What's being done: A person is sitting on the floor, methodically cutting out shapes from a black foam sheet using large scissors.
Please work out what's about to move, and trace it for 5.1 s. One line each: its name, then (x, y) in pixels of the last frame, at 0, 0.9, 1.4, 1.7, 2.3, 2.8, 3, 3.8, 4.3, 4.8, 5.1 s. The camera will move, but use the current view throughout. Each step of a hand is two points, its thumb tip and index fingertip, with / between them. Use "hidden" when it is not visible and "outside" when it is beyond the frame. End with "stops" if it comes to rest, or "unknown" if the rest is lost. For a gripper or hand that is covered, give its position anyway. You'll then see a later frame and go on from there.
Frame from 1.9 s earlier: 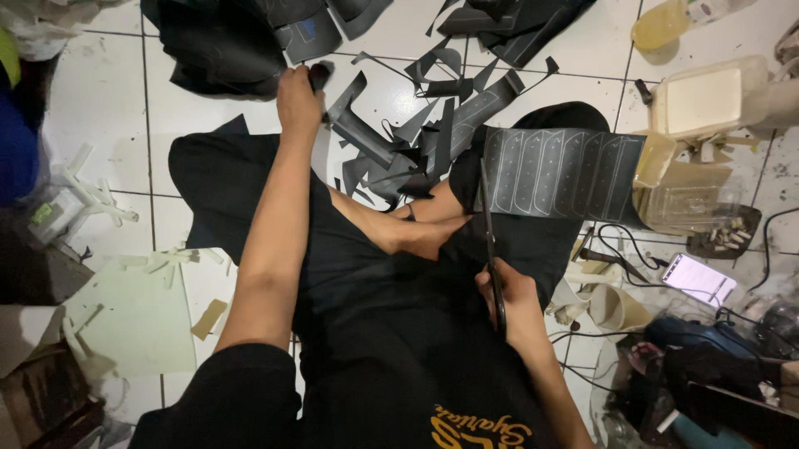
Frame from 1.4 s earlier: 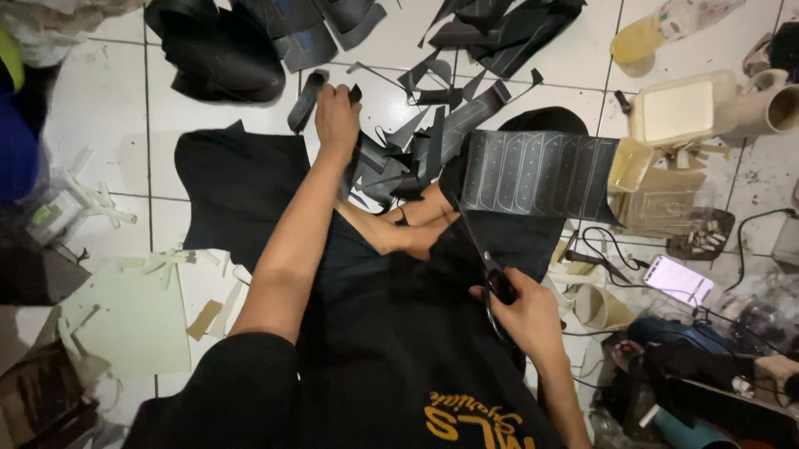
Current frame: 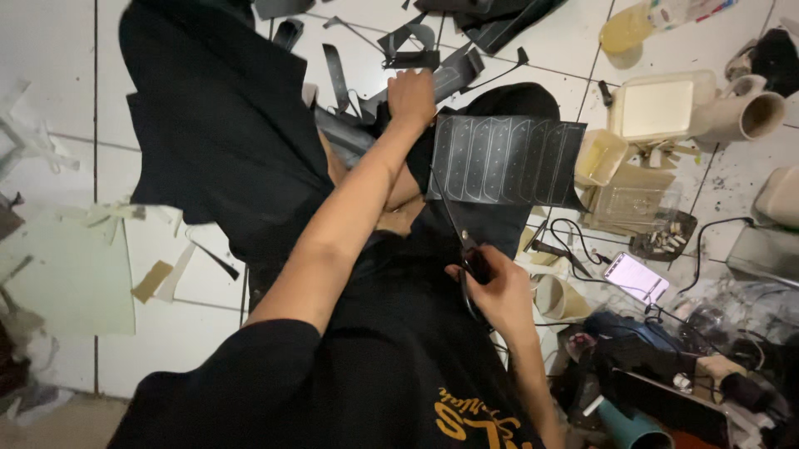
large black scissors: (464, 243) (450, 219) (409, 234) (392, 254) (382, 242) (388, 234) (393, 233) (393, 238) (390, 241) (396, 243) (389, 244)
black foam piece with traced outline: hidden (358, 28) (322, 20) (331, 55) (337, 102) (346, 97) (349, 94) (351, 110) (351, 119) (345, 125) (351, 134)
bunch of black foam scraps: (418, 75) (187, 109) stops
left hand: (426, 101)/(425, 82) outside (311, 31)/outside (310, 79)/(297, 14) (329, 161)/(331, 89) (340, 161)/(343, 87) (343, 158)/(344, 82) (354, 173)/(347, 101) (354, 179)/(346, 107) (349, 179)/(340, 102) (350, 169)/(341, 103)
right hand: (450, 268)/(470, 269) (428, 247)/(448, 230) (396, 276)/(406, 259) (379, 294)/(389, 272) (368, 293)/(374, 254) (371, 287)/(386, 276) (373, 286)/(391, 277) (375, 290)/(390, 284) (376, 296)/(387, 282) (377, 291)/(394, 289) (368, 293)/(381, 292)

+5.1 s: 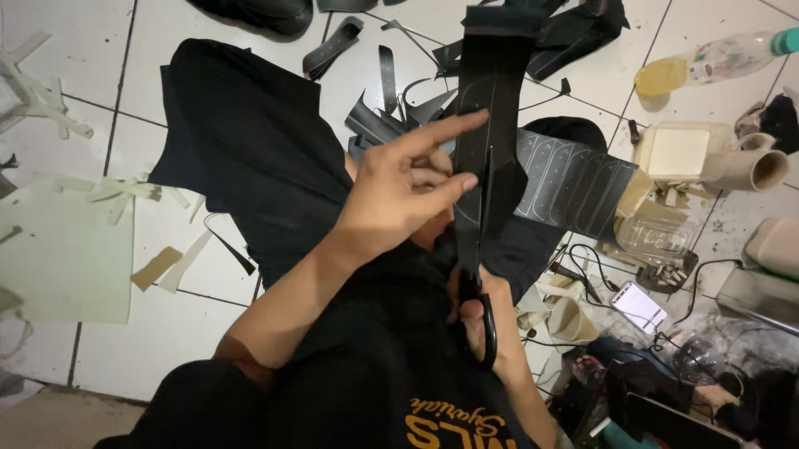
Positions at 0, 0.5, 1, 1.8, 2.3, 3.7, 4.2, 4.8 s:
black foam piece with traced outline: (482, 147) (476, 152) (473, 171) (469, 187) (467, 188) (450, 196) (450, 194) (445, 192)
left hand: (472, 182)/(479, 115) (470, 185)/(475, 120) (471, 196)/(476, 125) (468, 195)/(472, 119) (471, 199)/(471, 126) (461, 210)/(458, 216) (463, 206)/(455, 216) (455, 200)/(454, 205)
right hand: (474, 308)/(454, 305) (467, 299)/(461, 300) (476, 290)/(454, 297) (456, 286)/(456, 303) (454, 281)/(458, 299) (484, 320)/(439, 264) (484, 321)/(442, 273) (482, 310)/(460, 306)

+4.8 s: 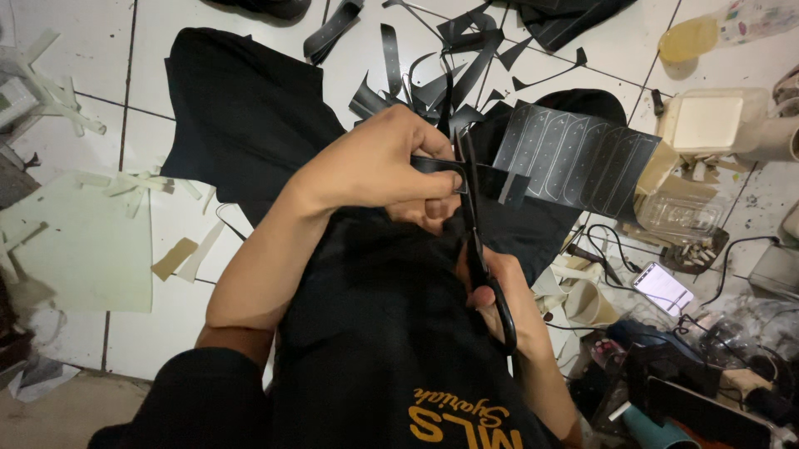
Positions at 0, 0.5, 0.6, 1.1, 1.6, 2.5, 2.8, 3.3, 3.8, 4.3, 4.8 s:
large black scissors: (473, 232) (494, 215) (485, 211) (477, 224) (475, 231) (480, 239) stops
black foam piece with traced outline: (443, 172) (475, 127) (460, 113) (414, 83) (447, 79) (472, 112) (470, 120) (480, 141) (473, 152) (475, 175) (457, 200)
left hand: (454, 180)/(453, 186) (469, 154)/(459, 97) (476, 152)/(463, 99) (476, 157)/(465, 114) (469, 161)/(471, 90) (476, 173)/(482, 101) (474, 177)/(478, 102) (483, 172)/(483, 95) (479, 150)/(477, 63) (485, 163)/(491, 85) (483, 178)/(508, 105)
right hand: (485, 293)/(465, 290) (525, 276)/(462, 276) (511, 272)/(452, 272) (486, 279)/(447, 279) (483, 297)/(456, 294) (482, 304)/(460, 294) (477, 303)/(462, 297) (483, 299)/(454, 285) (474, 299)/(459, 298) (479, 299)/(466, 297) (488, 306)/(462, 298)

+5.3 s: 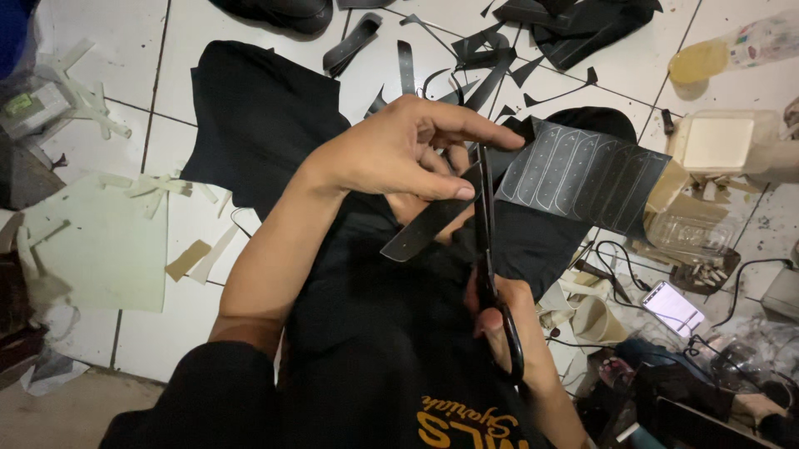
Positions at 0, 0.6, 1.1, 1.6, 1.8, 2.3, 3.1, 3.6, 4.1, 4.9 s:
large black scissors: (486, 256) (515, 237) (511, 236) (521, 232) (516, 229) (518, 224) (509, 227) (505, 231) stops
black foam piece with traced outline: (437, 215) (403, 133) (338, 39) (345, 19) (349, 22) hidden hidden hidden hidden hidden
stack of narrow black foam strips: (351, 44) (351, 44) (351, 44) (382, 22) (389, 19) (382, 13) (387, 8) (381, 8) (379, 18) (379, 18)
bunch of black foam scraps: (462, 77) (462, 77) (462, 77) (462, 77) (462, 77) (462, 77) (462, 77) (462, 77) (462, 77) (499, 63)
left hand: (474, 192)/(515, 145) (408, 111)/(402, 105) (331, 56)/(317, 74) (346, 32)/(335, 31) (350, 35)/(335, 39) (349, 37)/(345, 22) (340, 35)/(352, 28) (353, 44)/(353, 26) (376, 40)/(360, 13) (463, 88)/(473, 67)
right hand: (497, 319)/(482, 321) (513, 274)/(486, 298) (509, 270)/(486, 286) (520, 266)/(492, 283) (507, 256)/(483, 280) (512, 248)/(491, 275) (503, 248)/(487, 278) (496, 250)/(485, 278) (489, 257)/(485, 273) (490, 250)/(488, 275)

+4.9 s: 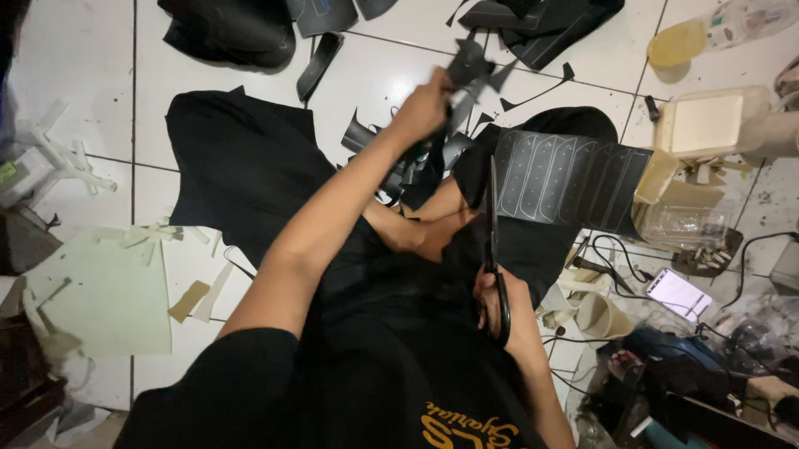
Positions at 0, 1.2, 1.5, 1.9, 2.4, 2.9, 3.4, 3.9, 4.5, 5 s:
large black scissors: (492, 249) (579, 283) (565, 280) (560, 269) (535, 232) (532, 185) (477, 252) (482, 264) stops
black foam piece with traced outline: (428, 165) (428, 165) (428, 165) (431, 159) (455, 165) (456, 169) (436, 125) (460, 142) stops
black foam sheet with rows of outlines: (567, 181) (576, 181) (588, 174) (569, 179) stops
bunch of black foam scraps: (464, 85) (490, 113) stops
left hand: (439, 100)/(446, 78) (520, 211)/(533, 198) (526, 207)/(539, 193) (429, 201)/(423, 184) (485, 225)/(460, 229) (457, 226)/(461, 206) (439, 179)/(452, 126) (454, 200)/(472, 141) (454, 197)/(472, 141) (456, 197)/(468, 137)
right hand: (479, 269)/(481, 295) (556, 301)/(557, 295) (543, 301)/(543, 296) (540, 289)/(535, 289) (520, 254)/(506, 249) (494, 205)/(506, 205) (466, 313)/(454, 276) (477, 323)/(464, 299) (490, 331)/(467, 310) (481, 328)/(472, 318)

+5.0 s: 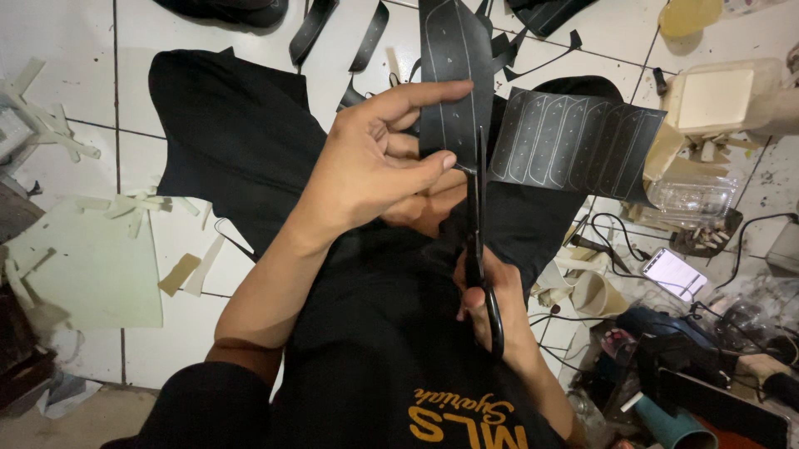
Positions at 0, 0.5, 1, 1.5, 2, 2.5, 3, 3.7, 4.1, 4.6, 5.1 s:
large black scissors: (478, 237) (476, 238) (475, 239) (471, 238) (469, 240) (472, 245) (471, 244) (477, 247) (472, 239) (465, 243) (458, 237)
black foam piece with traced outline: (456, 77) (455, 96) (451, 96) (451, 125) (443, 131) (446, 152) (438, 157) (447, 170) (443, 156) (437, 188) (428, 205)
left hand: (452, 159)/(466, 92) (454, 166)/(458, 103) (454, 166)/(456, 99) (454, 167)/(458, 98) (451, 169)/(450, 91) (455, 158)/(452, 87) (449, 158)/(446, 90) (462, 180)/(460, 110) (448, 174)/(440, 97) (420, 197)/(437, 177) (440, 196)/(440, 208)
right hand: (475, 298)/(466, 291) (481, 302)/(459, 286) (469, 297)/(463, 296) (472, 300)/(457, 295) (463, 300)/(461, 297) (465, 295)/(451, 290) (461, 295)/(458, 293) (449, 267)/(460, 285) (461, 281)/(457, 296) (489, 309)/(451, 301) (474, 300)/(444, 275)

